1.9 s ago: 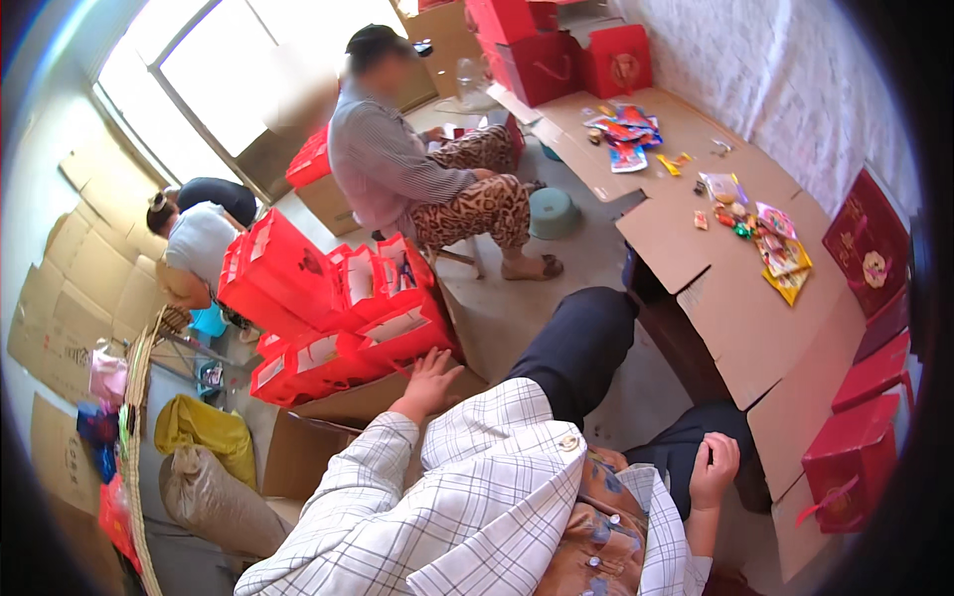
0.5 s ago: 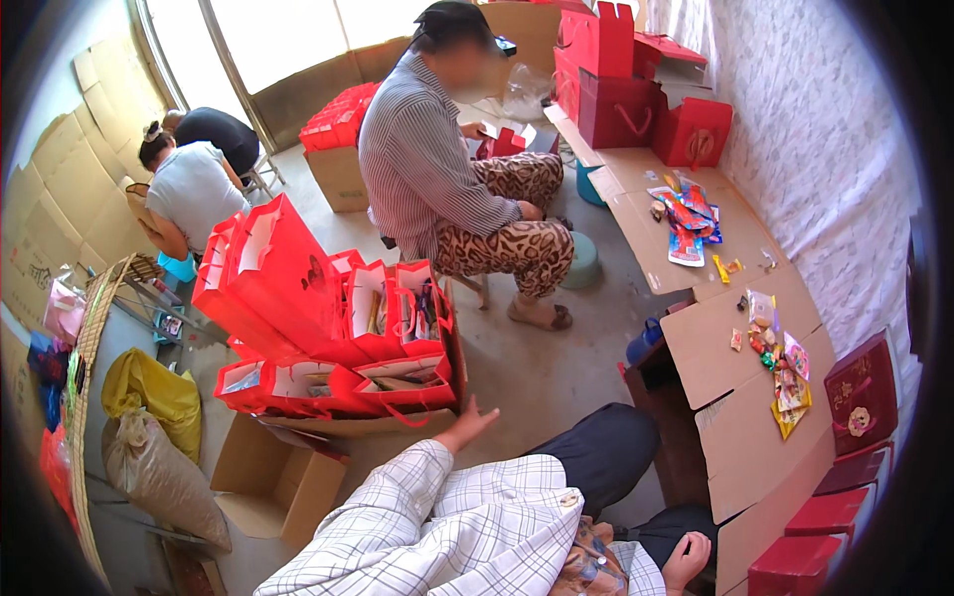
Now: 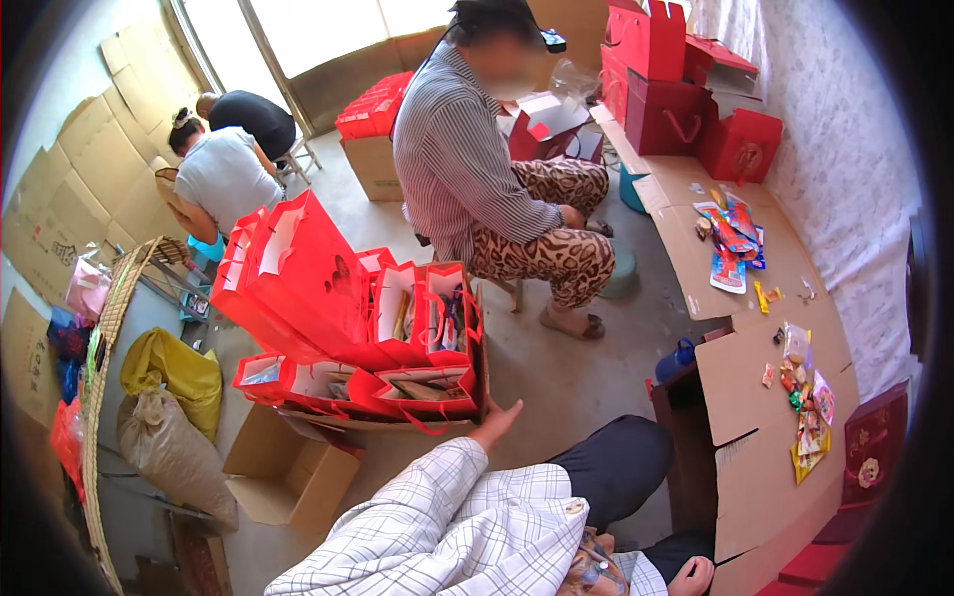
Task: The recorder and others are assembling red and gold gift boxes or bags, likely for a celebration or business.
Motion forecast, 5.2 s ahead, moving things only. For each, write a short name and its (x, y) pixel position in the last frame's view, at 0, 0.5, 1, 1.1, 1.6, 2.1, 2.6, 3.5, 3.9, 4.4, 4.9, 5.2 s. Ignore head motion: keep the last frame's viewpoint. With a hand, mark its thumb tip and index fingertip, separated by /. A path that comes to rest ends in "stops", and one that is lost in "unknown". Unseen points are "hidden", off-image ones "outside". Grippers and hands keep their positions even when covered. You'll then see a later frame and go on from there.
left hand: (521, 401)/(483, 389) (522, 406)/(481, 393) (515, 408)/(478, 394) (513, 407)/(475, 390) (505, 402)/(476, 388) (503, 402)/(476, 386) (487, 407)/(464, 386) (588, 402)/(589, 384) (633, 481)/(649, 466) (623, 482)/(641, 467) stops
right hand: (692, 557)/(695, 556) (696, 556)/(696, 555) (695, 551)/(696, 551) (694, 552)/(696, 551) (693, 559)/(695, 558) (693, 561)/(696, 561) (678, 564)/(679, 565) (670, 554)/(672, 556) (676, 559)/(678, 561) (678, 571)/(679, 572) stops

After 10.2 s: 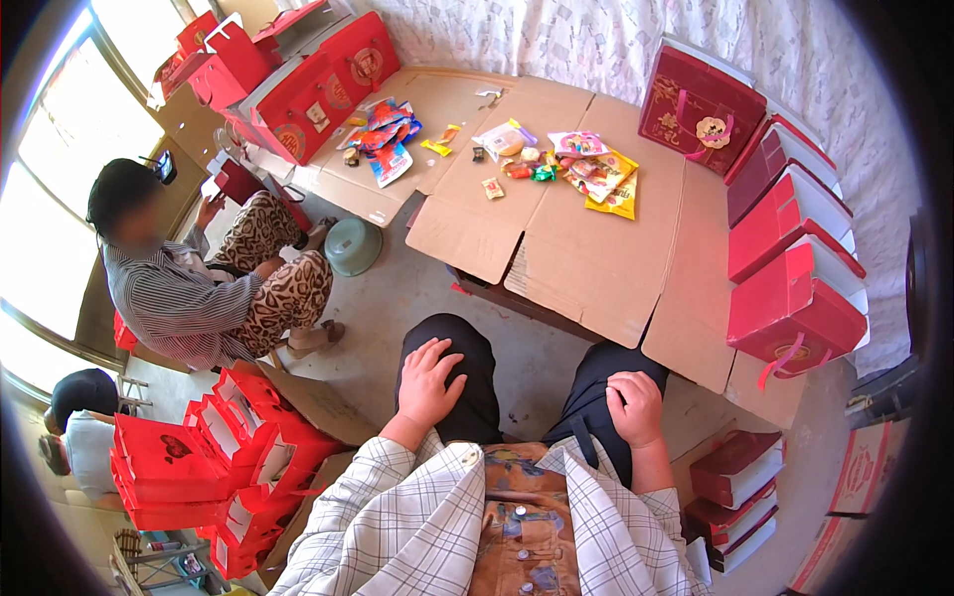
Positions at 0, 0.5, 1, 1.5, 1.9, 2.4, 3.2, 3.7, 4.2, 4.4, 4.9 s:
red gift box with pink ribbon handles: (796, 310) (796, 310) (796, 310) (796, 310) (796, 310) (783, 380) (696, 403) (701, 377) (748, 386) stops
right hand: (611, 389)/(614, 387) (609, 388)/(613, 387) (604, 391)/(608, 388) (689, 433)/(693, 428) (759, 368)/(783, 364) (823, 410)/(822, 401) (695, 385)/(694, 362) (720, 407)/(745, 384) (727, 452)/(779, 420) (697, 449)/(753, 419) (709, 439)/(752, 413)

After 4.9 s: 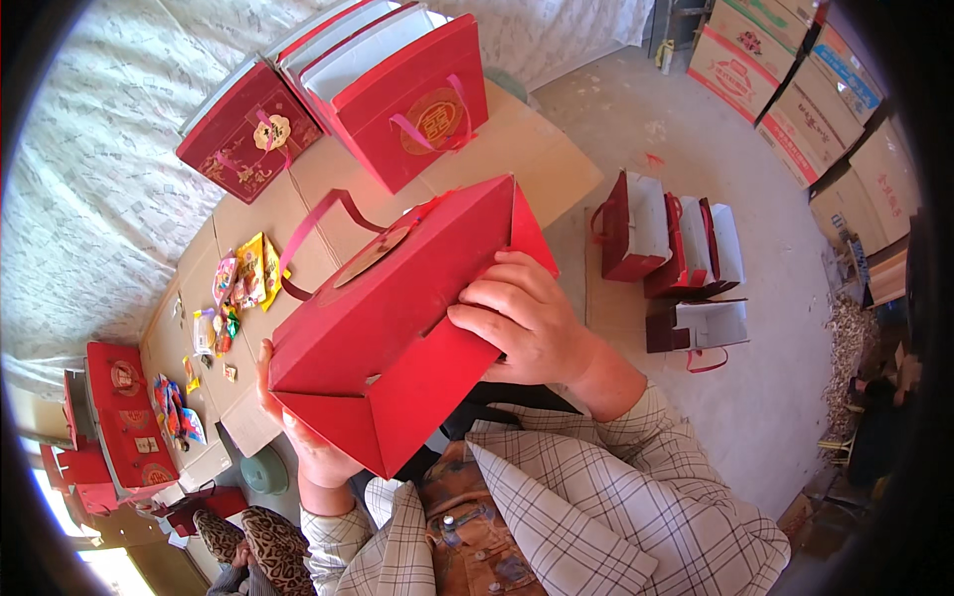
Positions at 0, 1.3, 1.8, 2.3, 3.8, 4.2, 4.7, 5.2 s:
red gift box with pink ribbon handles: (405, 320) (418, 370) (348, 492) (374, 477) (413, 433) (403, 436) (409, 439) (396, 445)
left hand: (383, 400)/(276, 383) (427, 522)/(328, 429) outside/(276, 568) (379, 554)/(333, 478) (389, 436)/(384, 402) (382, 462)/(373, 428) (399, 480)/(374, 474) (369, 501)/(354, 489)
right hand: (463, 366)/(454, 311) (483, 391)/(483, 363) (431, 490)/(418, 469) (434, 493)/(418, 455) (447, 475)/(436, 443) (490, 430)/(478, 385) (485, 417)/(476, 399) (497, 478)/(484, 415)

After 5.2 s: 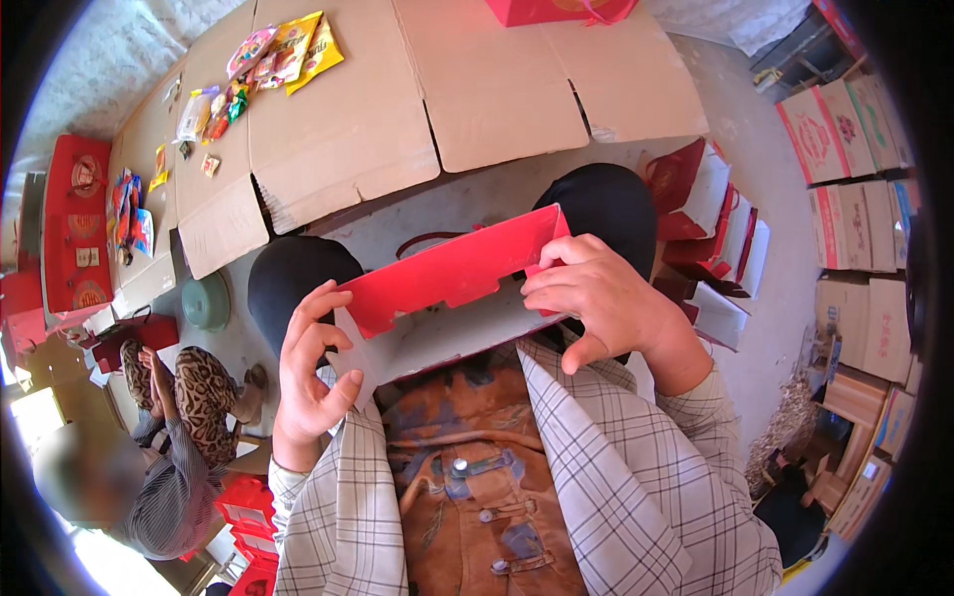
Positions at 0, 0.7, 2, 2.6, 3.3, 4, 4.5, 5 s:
red gift box with pink ribbon handles: (452, 302) (451, 305) (436, 304) (454, 299) (477, 290) (470, 282) (464, 285) (457, 278)
left hand: (365, 375)/(342, 353) (343, 380)/(343, 346) (354, 371)/(357, 308) (379, 334)/(391, 264) (384, 337)/(405, 249) (380, 333)/(392, 253) (345, 291)/(345, 253) (322, 267)/(330, 260)
right hand: (564, 384)/(543, 300) (558, 248)/(546, 253) (509, 248)/(463, 222) (505, 257)/(459, 217) (595, 235)/(588, 210) (563, 242)/(579, 222) (567, 220)/(565, 191) (587, 236)/(566, 205)

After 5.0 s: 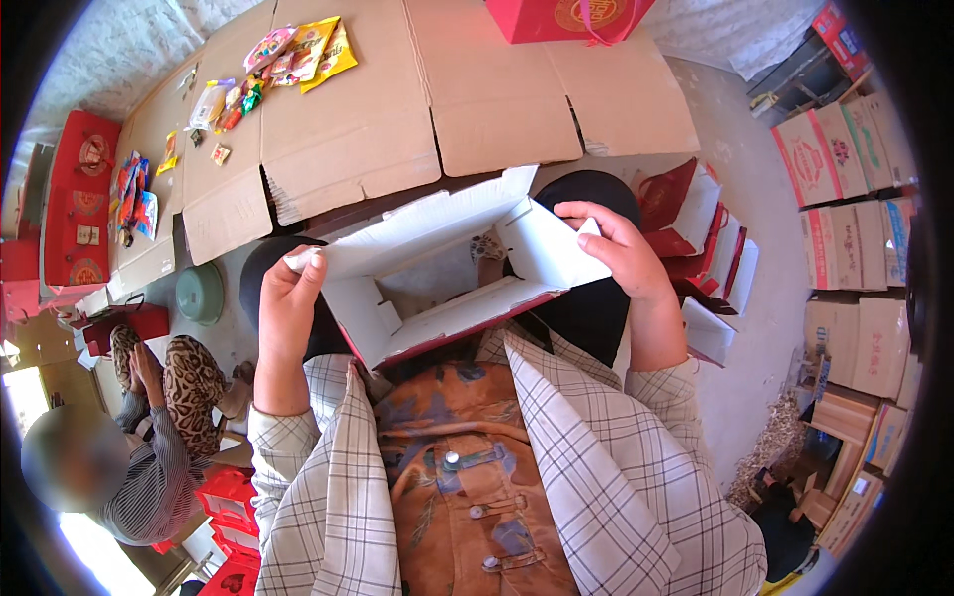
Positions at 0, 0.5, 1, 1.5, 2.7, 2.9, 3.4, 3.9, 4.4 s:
red gift box with pink ribbon handles: (452, 274) (433, 273) (436, 267) (427, 266) (424, 266) (428, 260) (451, 245) (447, 250) (445, 254)
left hand: (323, 256)/(331, 251) (309, 229)/(318, 226) (325, 233)/(335, 227) (320, 235)/(330, 229) (324, 230)/(336, 223) (335, 229)/(345, 224) (345, 220)/(355, 212) (339, 227)/(349, 221) (337, 229)/(348, 222)
right hand: (577, 241)/(558, 212) (567, 266)/(546, 237) (602, 234)/(552, 222) (579, 243)/(542, 230) (559, 237)/(531, 231) (563, 226)/(528, 225) (576, 212)/(557, 241) stops

